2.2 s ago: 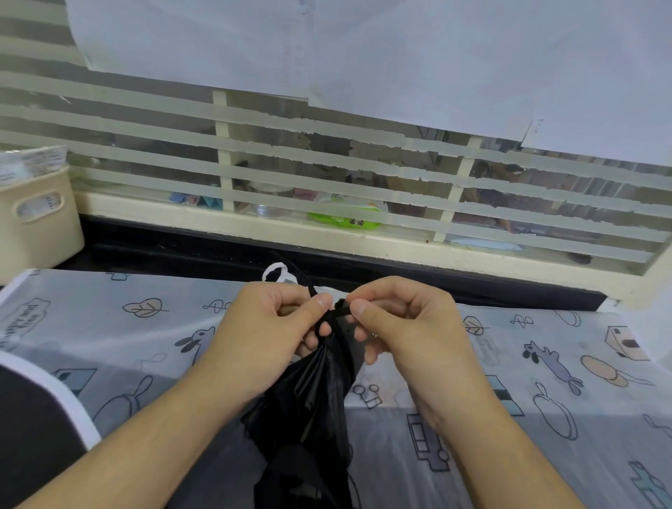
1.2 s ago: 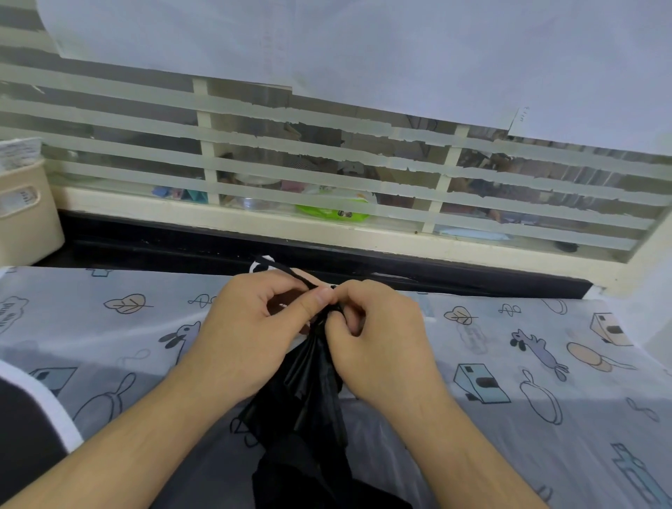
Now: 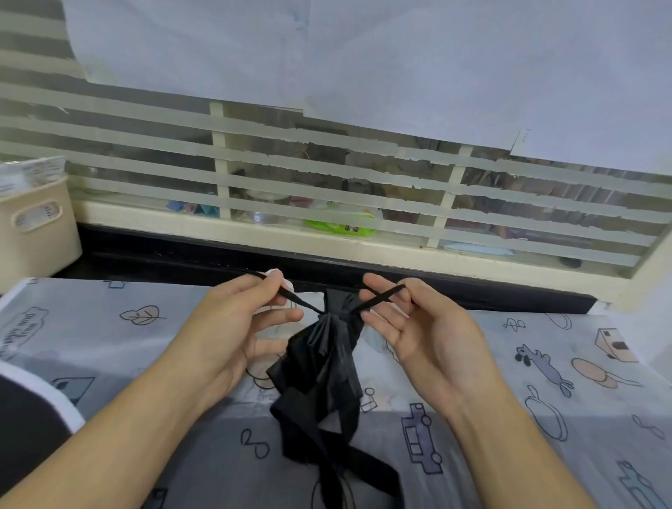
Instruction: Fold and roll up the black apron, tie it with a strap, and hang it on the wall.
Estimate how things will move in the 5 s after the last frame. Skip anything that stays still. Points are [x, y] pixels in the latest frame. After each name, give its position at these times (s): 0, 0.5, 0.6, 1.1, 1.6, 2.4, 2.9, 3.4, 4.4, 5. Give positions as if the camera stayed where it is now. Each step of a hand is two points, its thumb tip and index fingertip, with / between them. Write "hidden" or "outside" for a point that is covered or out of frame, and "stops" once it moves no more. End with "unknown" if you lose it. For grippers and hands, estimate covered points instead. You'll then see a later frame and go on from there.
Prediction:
black apron: [320, 362] [299, 369] [295, 383] [299, 412] [298, 404] [307, 405] [310, 387] [308, 377] [301, 427] [297, 414]
left hand: [283, 273]/[292, 296] [272, 261]/[274, 290] [294, 276]/[296, 305] [348, 338]/[353, 350] [332, 340]/[342, 340] [338, 312]/[337, 318] [324, 316]/[337, 311] [310, 307]/[323, 321] [347, 360]/[354, 377] [330, 323]/[342, 347]
right hand: [399, 284]/[401, 301] [399, 290]/[421, 307] [390, 288]/[404, 307] [327, 313]/[328, 284] [362, 302]/[351, 276] [333, 337]/[334, 344] [344, 322]/[339, 323] [380, 335]/[360, 331] [337, 312]/[346, 311] [335, 334]/[333, 324]

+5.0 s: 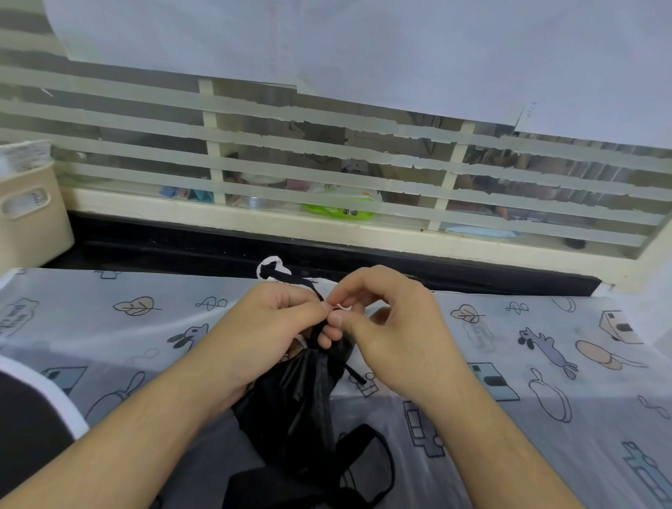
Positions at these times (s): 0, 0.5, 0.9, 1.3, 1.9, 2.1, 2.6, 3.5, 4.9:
black apron: [296, 399] [298, 395] [295, 396] [295, 398] [300, 398] [299, 397] [301, 394] [301, 392] [314, 381]
left hand: [329, 307]/[341, 331] [326, 313]/[337, 312] [321, 316]/[334, 316] [323, 321]/[336, 322] [321, 324]/[330, 331] [323, 324]/[332, 329] [332, 332]/[323, 290] [309, 316]/[321, 299] [298, 298]/[300, 280]
right hand: [334, 318]/[332, 307] [351, 310]/[347, 317] [339, 319]/[336, 317] [339, 325]/[330, 323] [343, 323]/[337, 324] [330, 333]/[332, 327] [344, 319]/[330, 327] [347, 336]/[350, 357] [353, 323]/[350, 337]

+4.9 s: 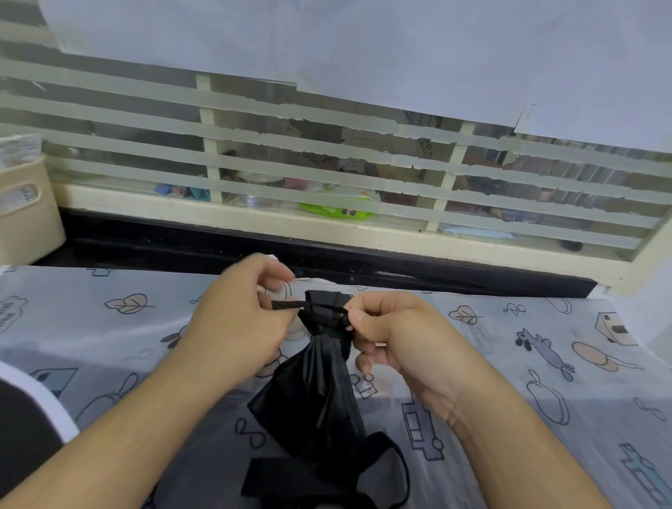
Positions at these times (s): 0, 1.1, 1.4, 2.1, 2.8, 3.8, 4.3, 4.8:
black apron: [312, 383] [320, 387] [322, 389] [317, 377] [269, 284] [313, 295] outside hidden
left hand: [297, 298]/[298, 280] [344, 327]/[336, 329] [327, 316]/[319, 332] [301, 318]/[299, 335] [254, 244]/[253, 262] [314, 262]/[338, 287] outside unknown
right hand: [352, 324]/[349, 338] [342, 321]/[337, 338] [337, 312]/[333, 340] [361, 314]/[359, 341] [344, 308]/[355, 328] [323, 312]/[356, 210] outside unknown

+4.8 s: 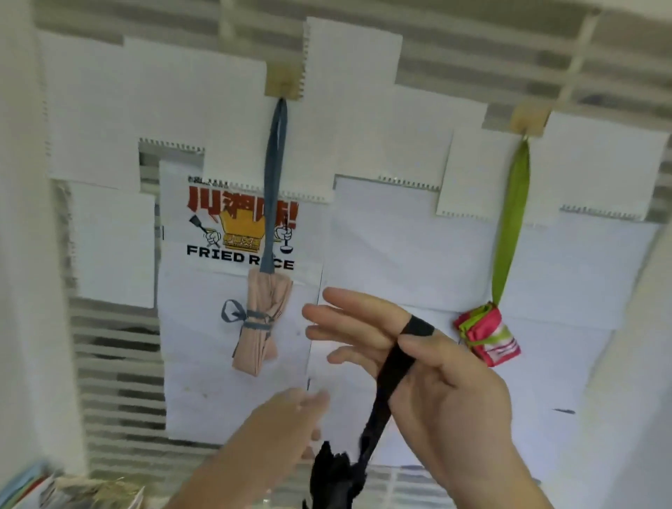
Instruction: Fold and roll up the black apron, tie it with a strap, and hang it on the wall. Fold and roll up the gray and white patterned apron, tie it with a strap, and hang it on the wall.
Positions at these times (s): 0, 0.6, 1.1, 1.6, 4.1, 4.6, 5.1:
black apron: [336, 477] outside [241, 423] outside hidden hidden hidden
gray and white patterned apron: outside outside outside outside outside outside [395, 447]
left hand: [336, 383]/[339, 413] [342, 277]/[338, 309] [216, 242]/[209, 268] outside outside outside [238, 266]/[252, 272]
right hand: [384, 336]/[334, 302] [374, 339]/[357, 243] [256, 240]/[241, 213] outside unknown

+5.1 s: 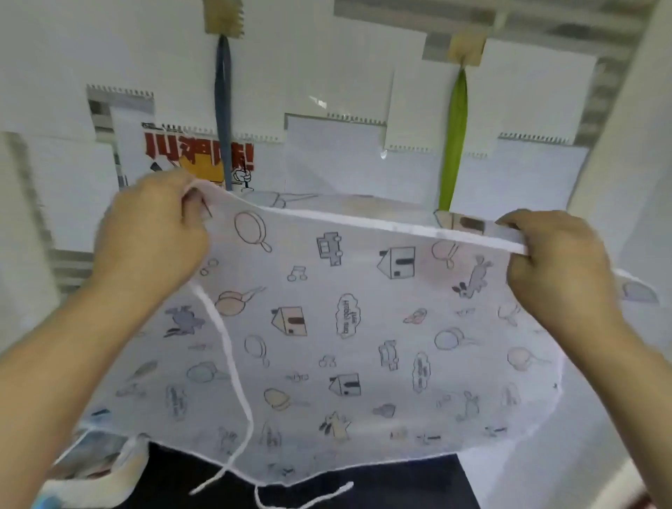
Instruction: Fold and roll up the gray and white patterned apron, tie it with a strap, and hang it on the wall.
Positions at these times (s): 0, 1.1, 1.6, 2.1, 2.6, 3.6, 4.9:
gray and white patterned apron: [341, 341] [277, 491] [326, 468] [321, 492] [319, 503] outside outside
left hand: [185, 191]/[199, 197] [202, 393]/[186, 406] [203, 346]/[184, 358] [219, 397]/[215, 408] [245, 404]/[253, 411] outside/[215, 478] outside
right hand: [527, 256]/[503, 237] [534, 463]/[524, 465] [508, 370]/[513, 379] [423, 397]/[429, 402] outside/[370, 494] outside outside

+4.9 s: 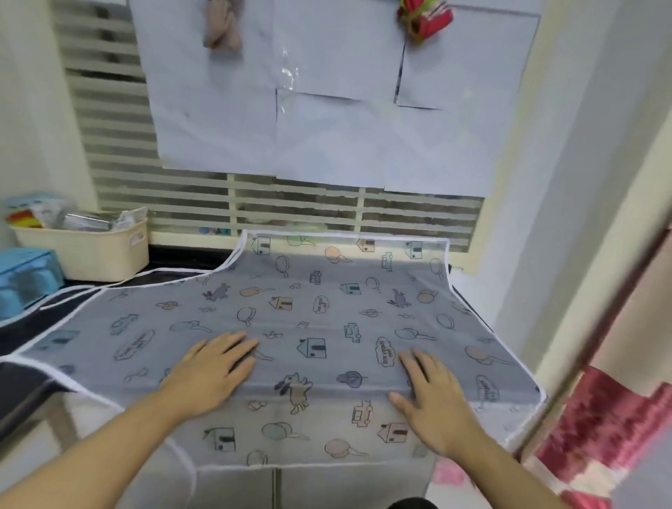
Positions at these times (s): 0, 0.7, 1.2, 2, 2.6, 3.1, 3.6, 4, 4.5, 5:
gray and white patterned apron: [304, 341] [306, 357] [313, 372] [364, 395] [353, 297] [335, 306] [319, 305] [319, 305] [310, 309] [313, 309]
left hand: [253, 357]/[254, 338] [214, 414]/[187, 422] [204, 442]/[189, 444] [117, 305]/[102, 274] [212, 254]/[208, 227] [241, 276]/[229, 255] [268, 296]/[262, 281] [269, 292]/[265, 282] [269, 279]/[266, 268] [259, 273]/[251, 264]
right hand: [390, 387]/[404, 349] [495, 429]/[522, 430] [495, 448]/[500, 454] [659, 374]/[667, 321] [560, 250]/[545, 240] [467, 270]/[473, 261] [398, 308]/[403, 292] [372, 291]/[375, 280] [345, 298]/[341, 287] [347, 301]/[341, 290]

